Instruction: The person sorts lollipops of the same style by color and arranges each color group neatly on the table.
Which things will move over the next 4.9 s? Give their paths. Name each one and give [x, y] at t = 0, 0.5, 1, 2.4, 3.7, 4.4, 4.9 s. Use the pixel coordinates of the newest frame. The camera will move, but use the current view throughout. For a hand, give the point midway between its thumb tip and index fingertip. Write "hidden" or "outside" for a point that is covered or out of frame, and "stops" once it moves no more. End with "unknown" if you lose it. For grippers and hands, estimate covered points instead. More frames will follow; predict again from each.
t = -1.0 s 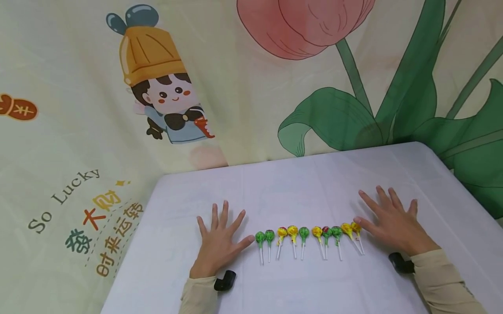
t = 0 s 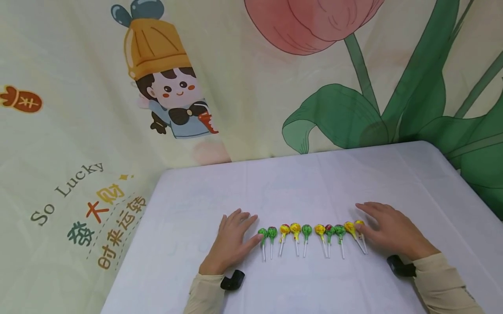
left hand: [247, 224] [247, 226] [249, 229] [269, 224] [269, 226] unknown

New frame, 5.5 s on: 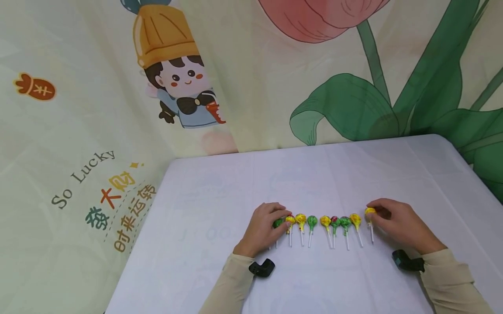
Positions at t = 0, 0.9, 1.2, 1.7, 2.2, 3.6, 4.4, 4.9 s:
yellow lollipop: [369, 214] [358, 195] [355, 188] [345, 183] [340, 180] [328, 171] [317, 172] [312, 174]
right hand: [350, 210] [339, 192] [336, 185] [328, 180] [323, 177] [313, 168] [301, 170] [298, 172]

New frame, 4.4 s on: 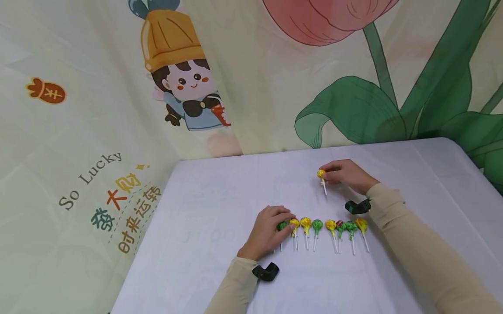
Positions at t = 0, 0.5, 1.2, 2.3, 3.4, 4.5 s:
yellow lollipop: [321, 175] [317, 177] [315, 177] [312, 177] stops

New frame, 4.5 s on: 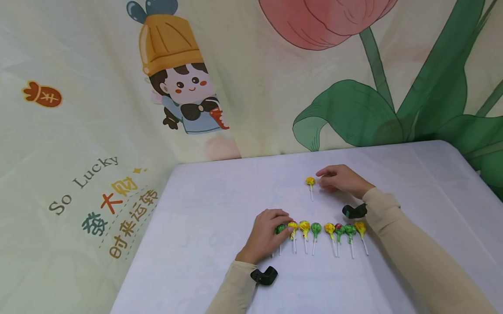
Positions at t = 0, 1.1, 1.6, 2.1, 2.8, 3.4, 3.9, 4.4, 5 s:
yellow lollipop with red marking: [292, 227] [292, 227] [292, 227] [291, 225] [289, 222] [288, 221] [286, 215] [285, 213] [278, 196]
left hand: [279, 223] [278, 222] [278, 223] [278, 222] [276, 218] [275, 219] [273, 214] [272, 210] [265, 193]
right hand: [303, 178] [334, 193] [337, 202] [339, 208] [345, 214] [344, 220] stops

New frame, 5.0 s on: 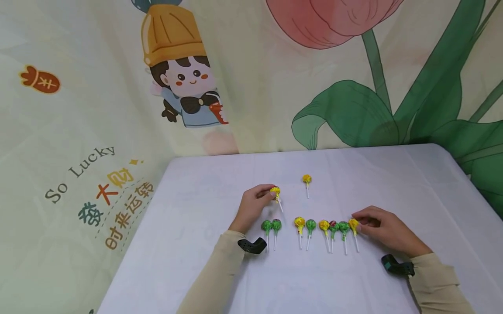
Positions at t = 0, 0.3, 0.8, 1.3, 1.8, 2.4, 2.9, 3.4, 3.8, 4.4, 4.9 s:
yellow lollipop with red marking: [276, 192] [278, 192] [278, 189] [283, 186] [286, 182] [287, 179] [288, 178] [292, 177] stops
left hand: [263, 189] [265, 190] [266, 186] [270, 183] [273, 178] [274, 177] [276, 175] [279, 175] stops

